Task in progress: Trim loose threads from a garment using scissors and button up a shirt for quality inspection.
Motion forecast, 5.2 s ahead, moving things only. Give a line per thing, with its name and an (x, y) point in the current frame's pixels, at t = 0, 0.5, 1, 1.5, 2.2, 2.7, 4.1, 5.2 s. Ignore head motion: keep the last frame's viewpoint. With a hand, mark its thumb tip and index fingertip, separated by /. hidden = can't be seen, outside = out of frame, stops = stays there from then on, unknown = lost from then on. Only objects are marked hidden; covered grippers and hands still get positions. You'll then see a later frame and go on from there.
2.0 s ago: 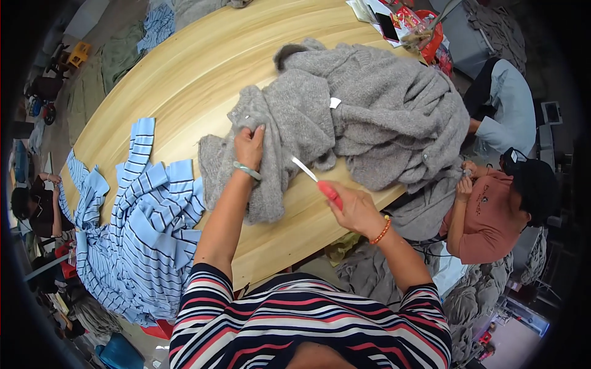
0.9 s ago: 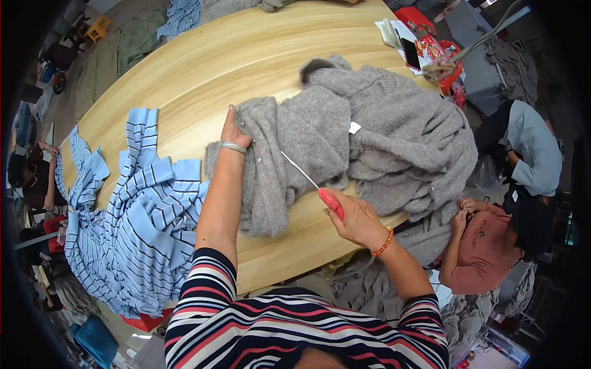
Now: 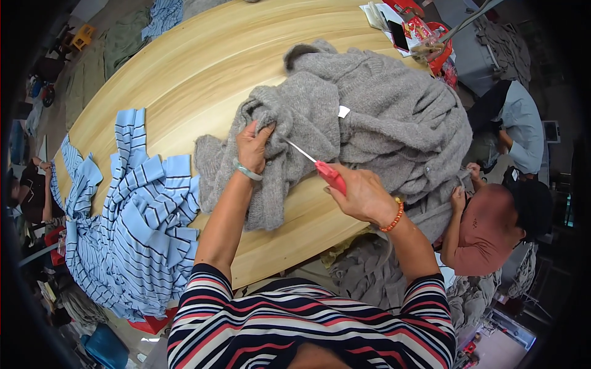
red air blow gun with metal nozzle: (330, 175) (350, 179) (357, 199) (340, 239) (338, 228) (305, 196) (406, 225) (274, 165)
gray knit cardigan: (279, 140) (282, 175) (286, 174) (277, 174) (280, 177) (275, 172) (402, 95) (391, 130)
left hand: (273, 125)/(273, 118) (311, 225)/(314, 215) (278, 172)/(276, 172) (281, 180)/(277, 175) (277, 196)/(260, 172) (273, 177)/(255, 153) (443, 147)/(449, 110) (159, 259)/(133, 249)
right hand: (332, 189)/(331, 167) (340, 194)/(347, 173) (350, 210)/(355, 187) (340, 248)/(339, 227) (335, 238)/(335, 219) (312, 213)/(315, 200) (398, 226)/(401, 214) (259, 174)/(268, 160)

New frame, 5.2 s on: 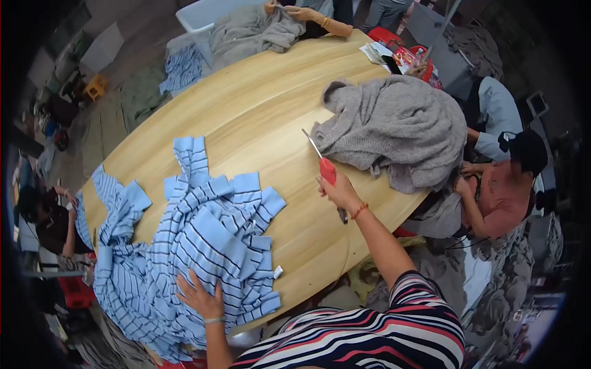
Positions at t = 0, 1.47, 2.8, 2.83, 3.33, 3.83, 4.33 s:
red air blow gun with metal nozzle: (328, 171) (364, 274) outside outside outside outside outside
light blue striped cardigan: (214, 244) (232, 270) (211, 282) stops
left hand: (216, 284)/(189, 272) (235, 315)/(225, 307) outside outside outside outside outside
right hand: (318, 179)/(320, 169) (352, 261)/(351, 249) (265, 338)/(257, 335) (264, 335)/(257, 332) (260, 303)/(263, 302) (266, 301)/(272, 302) (261, 312)/(263, 309)

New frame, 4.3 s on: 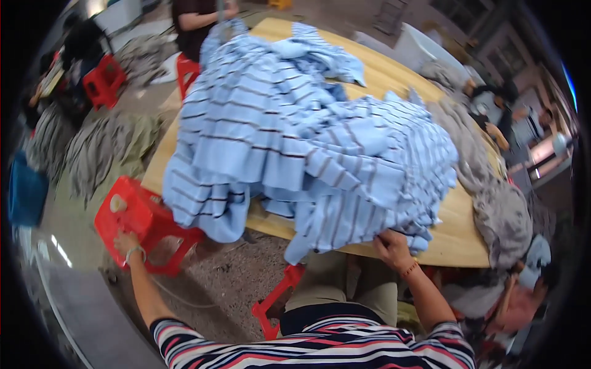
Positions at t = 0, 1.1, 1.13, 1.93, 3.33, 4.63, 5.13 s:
red air blow gun with metal nozzle: (122, 224) hidden hidden (179, 252) hidden hidden hidden
light blue striped cardigan: (374, 171) (382, 164) (384, 165) (387, 177) (391, 175) (421, 192) (415, 192)
left hand: (130, 233)/(117, 229) (314, 158)/(325, 139) (303, 140)/(311, 123) (351, 192)/(337, 160) (377, 207)/(373, 197) (359, 201)/(359, 196) (370, 153)/(379, 142)
right hand: (375, 239)/(378, 238) (410, 249)/(415, 233) (411, 249)/(415, 234) (420, 133)/(425, 115) (438, 143)/(437, 129) (448, 198)/(448, 184) (427, 174)/(424, 172)

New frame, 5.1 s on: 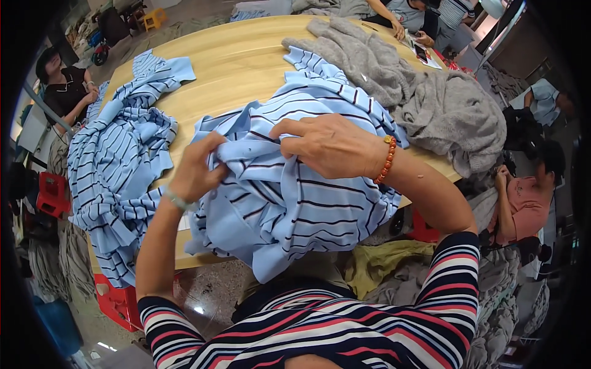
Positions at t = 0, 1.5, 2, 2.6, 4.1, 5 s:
light blue striped cardigan: (300, 180) (313, 179) (321, 170) (314, 166) (332, 156) (294, 160)
left hand: (223, 165)/(225, 146) (246, 261)/(243, 242) (330, 187)/(319, 156) (330, 183)/(329, 176) (333, 170)/(329, 157) (338, 175)/(336, 168)
right hand: (303, 152)/(296, 151) (389, 142)/(386, 128) (338, 159)/(335, 154) (350, 175)/(346, 169) (349, 184)/(347, 177) (353, 179)/(347, 169)

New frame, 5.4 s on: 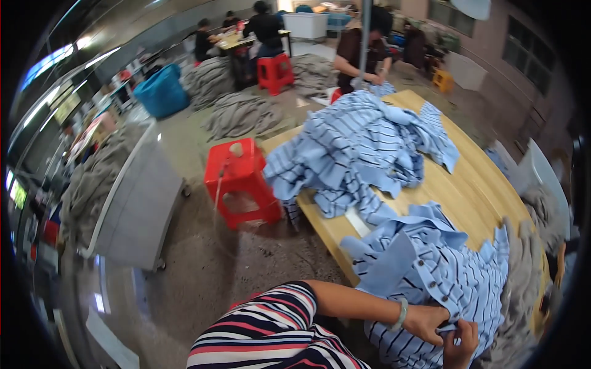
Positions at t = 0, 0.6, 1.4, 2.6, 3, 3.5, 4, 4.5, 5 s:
light blue striped cardigan: (439, 286) (437, 280) (434, 289) (446, 300) (450, 299) (454, 292) stops
left hand: (440, 341)/(439, 326) (449, 319)/(440, 319) (417, 321)/(413, 319) (408, 331)/(413, 326) (402, 333)/(406, 328) (406, 337)/(398, 331) (424, 311)/(426, 312) (421, 317)/(424, 316) (414, 327)/(418, 322)
right hand: (455, 330)/(459, 323) (453, 325)/(453, 318) (446, 321)/(451, 323) (426, 335)/(431, 327) (418, 335)/(422, 332) (422, 326)/(427, 322) (423, 332)/(429, 328) (424, 331)/(434, 324) (422, 331)/(432, 321)

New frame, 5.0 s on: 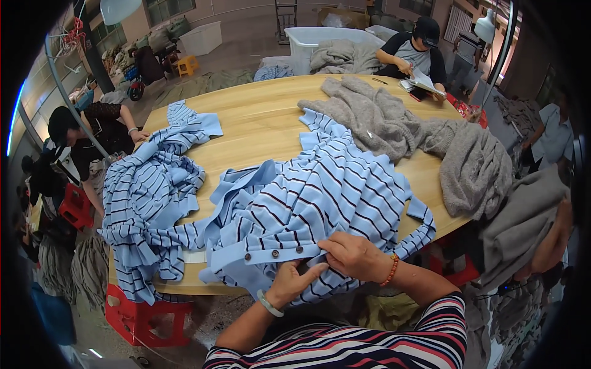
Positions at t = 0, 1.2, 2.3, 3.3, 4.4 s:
light blue striped cardigan: (309, 212) (322, 208) (343, 215) (336, 221) (323, 214)
left hand: (320, 262)/(321, 253) (305, 261)/(306, 252) (293, 271)/(298, 264) (293, 264)/(289, 251) (287, 266)/(286, 254)
right hand: (329, 257)/(323, 244) (321, 255)/(325, 247) (313, 278)/(313, 271) (308, 279)/(307, 272) (306, 269)/(307, 263)

